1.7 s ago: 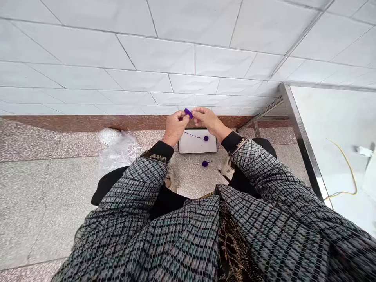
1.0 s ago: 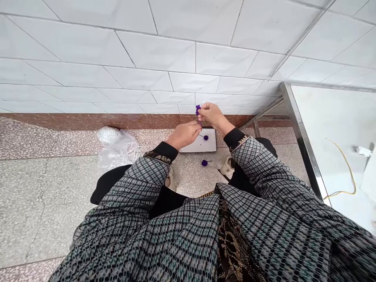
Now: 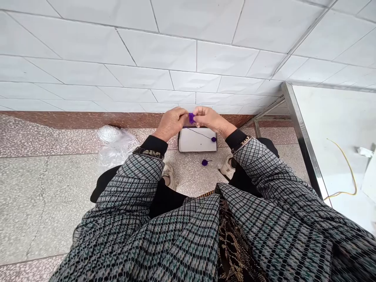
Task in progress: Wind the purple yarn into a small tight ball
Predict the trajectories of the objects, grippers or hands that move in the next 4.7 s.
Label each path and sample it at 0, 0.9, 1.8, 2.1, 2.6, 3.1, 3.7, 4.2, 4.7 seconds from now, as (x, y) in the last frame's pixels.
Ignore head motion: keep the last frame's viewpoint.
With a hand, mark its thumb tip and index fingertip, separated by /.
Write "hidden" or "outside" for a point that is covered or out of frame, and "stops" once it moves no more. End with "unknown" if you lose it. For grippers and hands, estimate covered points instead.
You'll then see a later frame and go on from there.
purple yarn ball: (192, 118) (198, 116) (194, 127) (197, 107) (195, 116) (193, 126) (195, 126) (198, 114) (197, 108)
left hand: (186, 116)/(187, 121) (199, 133)/(198, 139) (188, 117)/(188, 122) (197, 128)/(195, 133) (188, 117)/(188, 122) (186, 116)/(187, 121) (188, 117)/(189, 122) (198, 129)/(198, 134) (197, 129)/(198, 133)
right hand: (190, 120)/(194, 116) (198, 116)/(198, 111) (195, 129)/(193, 125) (195, 109)/(199, 106) (193, 118)/(193, 115) (195, 130)/(191, 125) (197, 128)/(194, 124) (198, 116)/(200, 112) (193, 112)/(198, 108)

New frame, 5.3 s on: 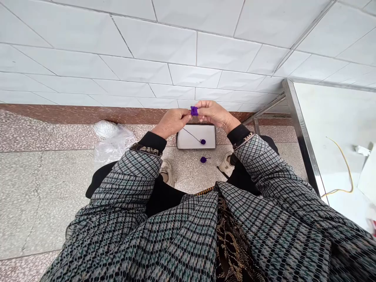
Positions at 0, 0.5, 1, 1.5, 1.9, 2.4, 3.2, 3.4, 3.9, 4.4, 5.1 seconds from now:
purple yarn ball: (194, 111) (194, 120) (193, 121) (196, 122) (194, 105) (191, 111) (194, 121) (194, 106) (191, 119) (194, 122) (200, 116)
left hand: (191, 117)/(186, 123) (186, 114)/(184, 119) (187, 115)/(185, 120) (191, 118)/(191, 124) (192, 113)/(190, 115) (188, 114)/(185, 119) (191, 116)/(188, 120) (190, 113)/(187, 118) (187, 113)/(185, 118) (189, 117)/(189, 123) (193, 118)/(191, 122)
right hand: (190, 112)/(195, 109) (193, 124)/(193, 117) (194, 125)/(193, 119) (197, 124)/(195, 119) (190, 105)/(195, 104) (189, 110)/(192, 107) (197, 124)/(194, 120) (190, 110)/(196, 104) (192, 123)/(192, 116) (196, 125)/(194, 120) (196, 120)/(200, 114)

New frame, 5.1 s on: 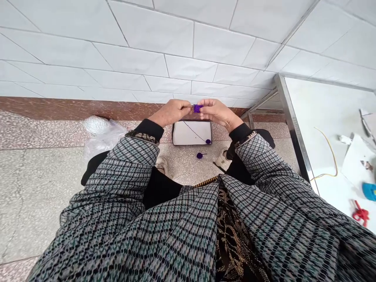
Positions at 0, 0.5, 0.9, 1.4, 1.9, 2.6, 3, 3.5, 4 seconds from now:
purple yarn ball: (197, 108) (205, 132) (210, 113) (206, 91) (202, 97) (205, 103) (202, 106) (196, 99) (203, 87)
left hand: (190, 110)/(187, 115) (203, 131)/(201, 135) (209, 139)/(206, 144) (202, 111)/(200, 115) (196, 111)/(196, 114) (204, 121)/(200, 125) (197, 102)/(195, 107) unknown
right hand: (193, 112)/(197, 106) (203, 135)/(205, 131) (202, 116)/(212, 113) (204, 94)/(208, 91) (199, 99)/(202, 96) (204, 106)/(207, 102) (198, 107)/(204, 103) (193, 104)/(196, 97) (200, 89)/(206, 85)

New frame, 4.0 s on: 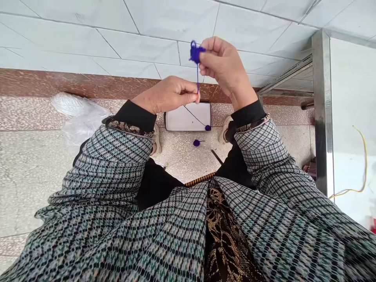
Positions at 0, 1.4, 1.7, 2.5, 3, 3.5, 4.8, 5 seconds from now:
purple yarn ball: (196, 53) (196, 71) (199, 68) (197, 70) (195, 80) (195, 62) (195, 93) (192, 82)
left hand: (195, 99)/(193, 105) (195, 95)/(192, 102) (188, 85)/(185, 91) (195, 98)/(195, 105) (197, 82)/(190, 86) (200, 74)/(194, 81) (188, 92)/(185, 98) (184, 84)/(184, 91)
right hand: (191, 57)/(201, 51) (194, 77)/(200, 69) (190, 71)/(201, 63) (193, 74)/(200, 68) (187, 83)/(196, 77) (192, 66)/(200, 64) (196, 97)/(194, 92) (190, 84)/(191, 79)

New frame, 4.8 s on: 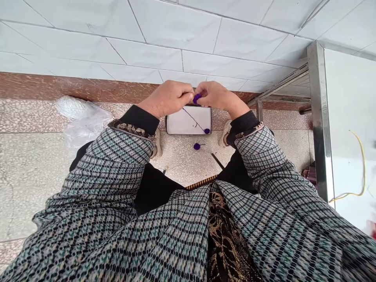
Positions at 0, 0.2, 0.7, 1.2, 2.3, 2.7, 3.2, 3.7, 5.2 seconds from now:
purple yarn ball: (197, 98) (194, 88) (195, 102) (203, 69) (208, 100) (203, 90) (203, 98) (202, 94) (209, 61)
left hand: (190, 97)/(187, 103) (187, 90)/(186, 96) (191, 97)/(185, 103) (201, 109)/(197, 117) (183, 100)/(185, 102) (201, 103)/(204, 86) (190, 89)/(190, 94) (195, 93)/(184, 101) (195, 104)/(192, 112)
right hand: (197, 102)/(196, 97) (191, 90)/(193, 85) (193, 104)/(197, 96) (202, 72)/(205, 65) (203, 104)/(202, 98) (195, 93)/(200, 91) (196, 101)/(199, 96) (195, 101)/(198, 88) (197, 65)/(208, 61)

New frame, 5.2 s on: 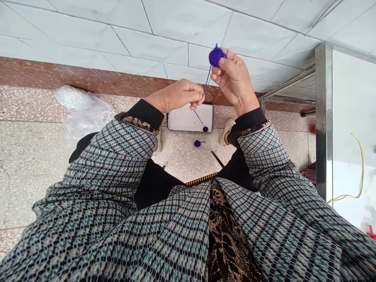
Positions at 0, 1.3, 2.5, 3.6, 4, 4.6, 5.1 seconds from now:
purple yarn ball: (216, 56) (227, 51) (199, 100) (212, 66) (198, 103) (200, 100) (205, 81)
left hand: (199, 100)/(196, 108) (196, 95)/(191, 102) (190, 93)/(191, 99) (200, 106)/(195, 112) (188, 90)/(188, 96) (192, 93)/(189, 98) (199, 105)/(195, 111)
right hand: (204, 60)/(215, 57) (207, 51)/(216, 53) (200, 107)/(197, 100) (207, 68)/(214, 64) (199, 107)/(198, 100) (198, 107)/(198, 97) (201, 86)/(207, 78)

